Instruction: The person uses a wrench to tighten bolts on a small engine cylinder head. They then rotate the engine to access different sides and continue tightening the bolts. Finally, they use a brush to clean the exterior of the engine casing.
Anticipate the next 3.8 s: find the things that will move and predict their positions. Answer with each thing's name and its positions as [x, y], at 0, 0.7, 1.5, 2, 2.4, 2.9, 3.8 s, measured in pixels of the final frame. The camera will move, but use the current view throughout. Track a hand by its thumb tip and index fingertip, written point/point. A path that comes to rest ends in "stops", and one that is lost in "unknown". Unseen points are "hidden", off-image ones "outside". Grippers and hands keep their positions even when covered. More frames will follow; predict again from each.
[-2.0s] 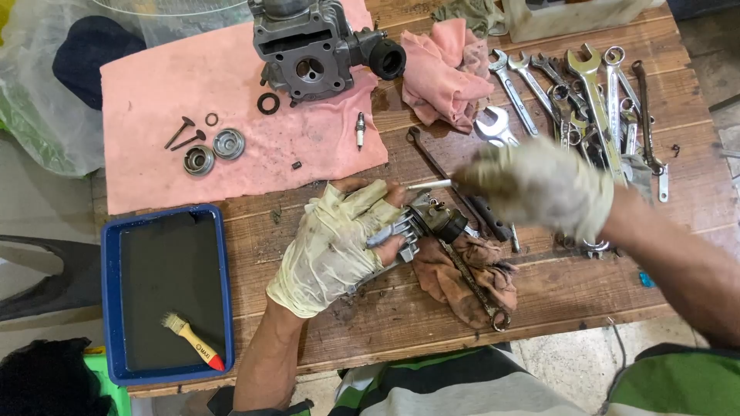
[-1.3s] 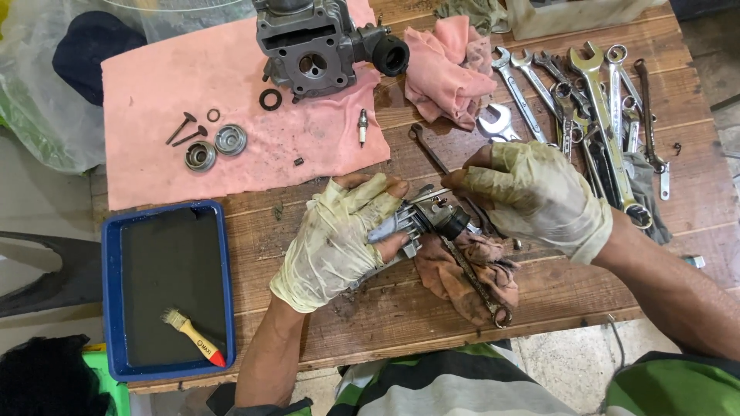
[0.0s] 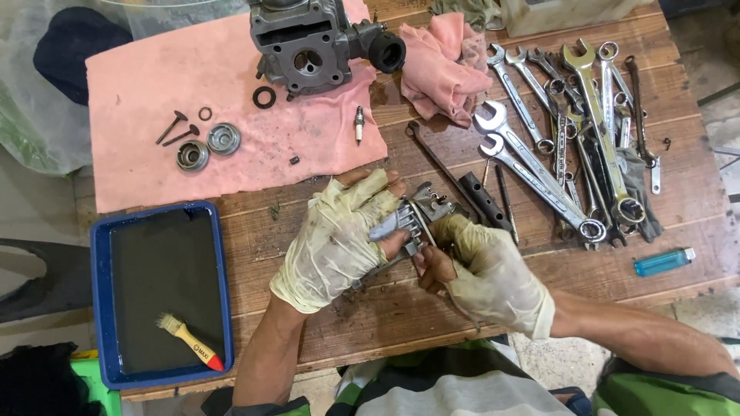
long silver hex key wrench: [431, 240] [449, 191] [441, 212] [446, 210] [436, 196] [433, 188] [443, 133]
left hand: [404, 231]/[403, 193] [407, 235]/[407, 177] [405, 224]/[417, 190] [405, 227]/[404, 187] [404, 229]/[406, 192] stops
right hand: [437, 269]/[426, 248] [456, 203]/[453, 185] [453, 214]/[441, 223] [467, 228]/[450, 211] [446, 198]/[435, 186] [451, 184]/[430, 176] [456, 164]/[415, 165]

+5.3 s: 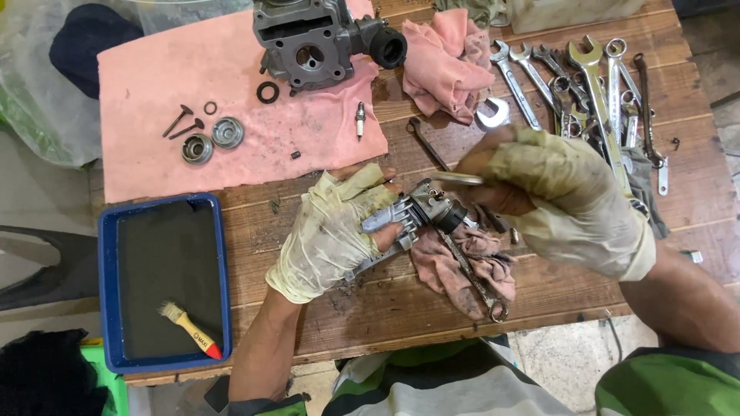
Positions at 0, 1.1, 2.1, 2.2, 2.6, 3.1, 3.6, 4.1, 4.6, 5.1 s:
long silver hex key wrench: [462, 178] [437, 121] [473, 140] [477, 142] [451, 140] [443, 120] [416, 215] [463, 162] [446, 139] [415, 191]
right hand: [485, 176]/[467, 160] [444, 164]/[413, 168] [451, 179]/[437, 175] [444, 170]/[427, 166] [431, 173]/[412, 173] [435, 179]/[406, 173] [415, 228]/[403, 234] [446, 184]/[421, 181] [445, 168]/[416, 174] [438, 189]/[431, 200]

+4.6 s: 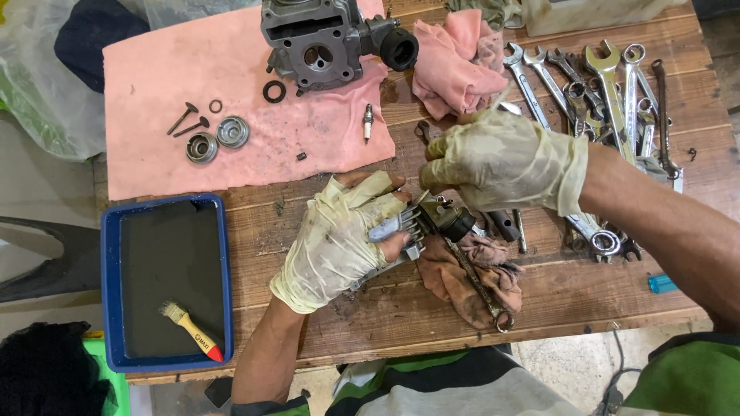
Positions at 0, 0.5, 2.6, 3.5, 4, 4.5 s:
long silver hex key wrench: [460, 147] [426, 199] [426, 207] [480, 167] [469, 154] [436, 115]
right hand: [458, 176]/[427, 181] [449, 198]/[442, 209] [446, 214]/[428, 213] [458, 203]/[430, 190] [451, 192]/[428, 193] [426, 168]/[409, 176]

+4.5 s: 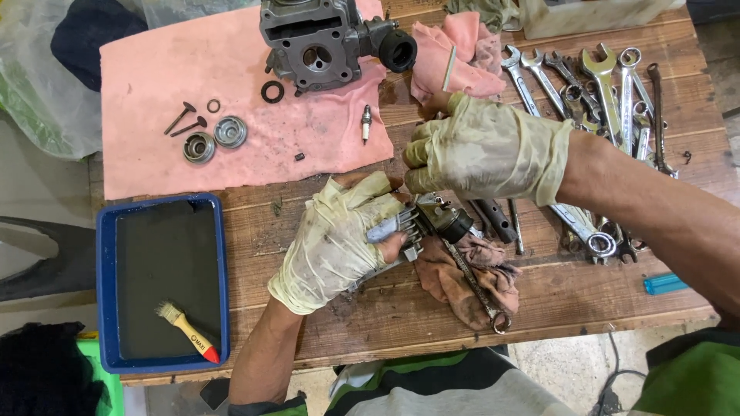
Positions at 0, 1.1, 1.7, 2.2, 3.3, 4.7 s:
long silver hex key wrench: [437, 116] [439, 214] [473, 165] [450, 116] [425, 202] [435, 275]
right hand: [427, 168]/[410, 177] [468, 218]/[433, 201] [447, 204]/[423, 188] [437, 173]/[395, 179] [447, 200]/[434, 198] [411, 234]/[414, 244]

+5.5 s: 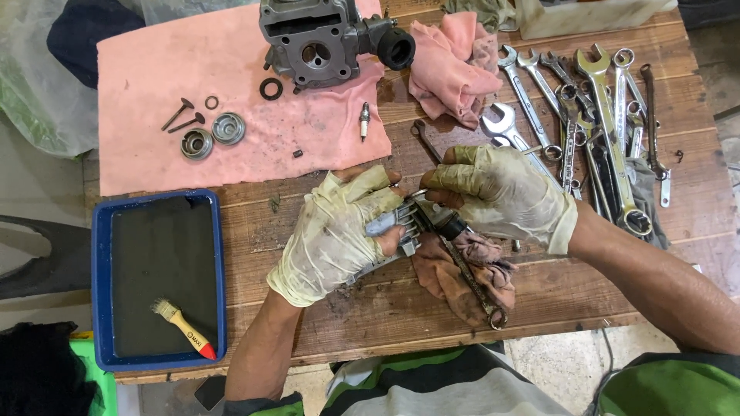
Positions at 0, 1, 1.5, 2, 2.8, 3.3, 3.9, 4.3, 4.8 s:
long silver hex key wrench: [474, 171] [467, 145] [445, 169] [423, 194] [470, 162] [463, 174] [477, 196] [481, 188] [476, 174]
right hand: [433, 198]/[423, 182] [444, 146]/[427, 153] [425, 205]/[415, 212] [442, 193]/[415, 178] [438, 190]/[415, 178] [438, 192]/[419, 183] [458, 219]/[425, 200] [440, 204]/[422, 194] [439, 208]/[419, 187]

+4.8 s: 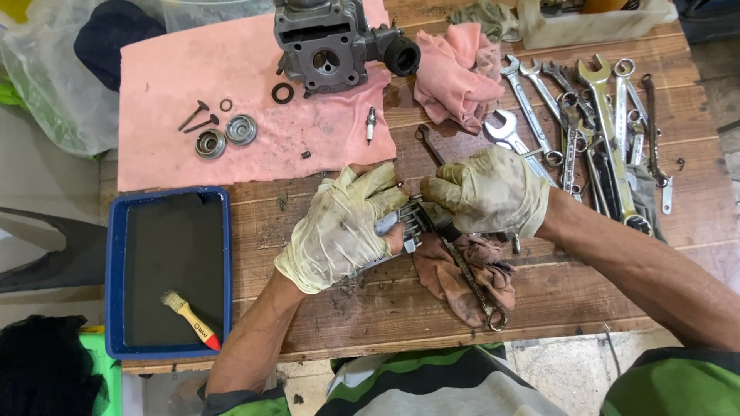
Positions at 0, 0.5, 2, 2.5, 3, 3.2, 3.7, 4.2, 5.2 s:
long silver hex key wrench: [476, 172] [463, 152] [428, 113] [443, 118] [417, 203] [417, 201] [413, 201] [416, 198] [420, 193]
left hand: [398, 223]/[407, 193] [398, 217]/[399, 180] [396, 223]/[392, 183] [395, 221]/[395, 192] [395, 216]/[402, 186] [394, 218]/[401, 189] [393, 221]/[403, 189] [396, 222]/[396, 192] [397, 213]/[403, 181]
right hand: [440, 205]/[421, 185] [424, 207]/[422, 181] [414, 130]/[414, 137] [417, 164]/[405, 168] [450, 210]/[427, 198] [439, 239]/[422, 217] [417, 235]/[427, 235] [440, 179]/[419, 174] [462, 227]/[423, 193]

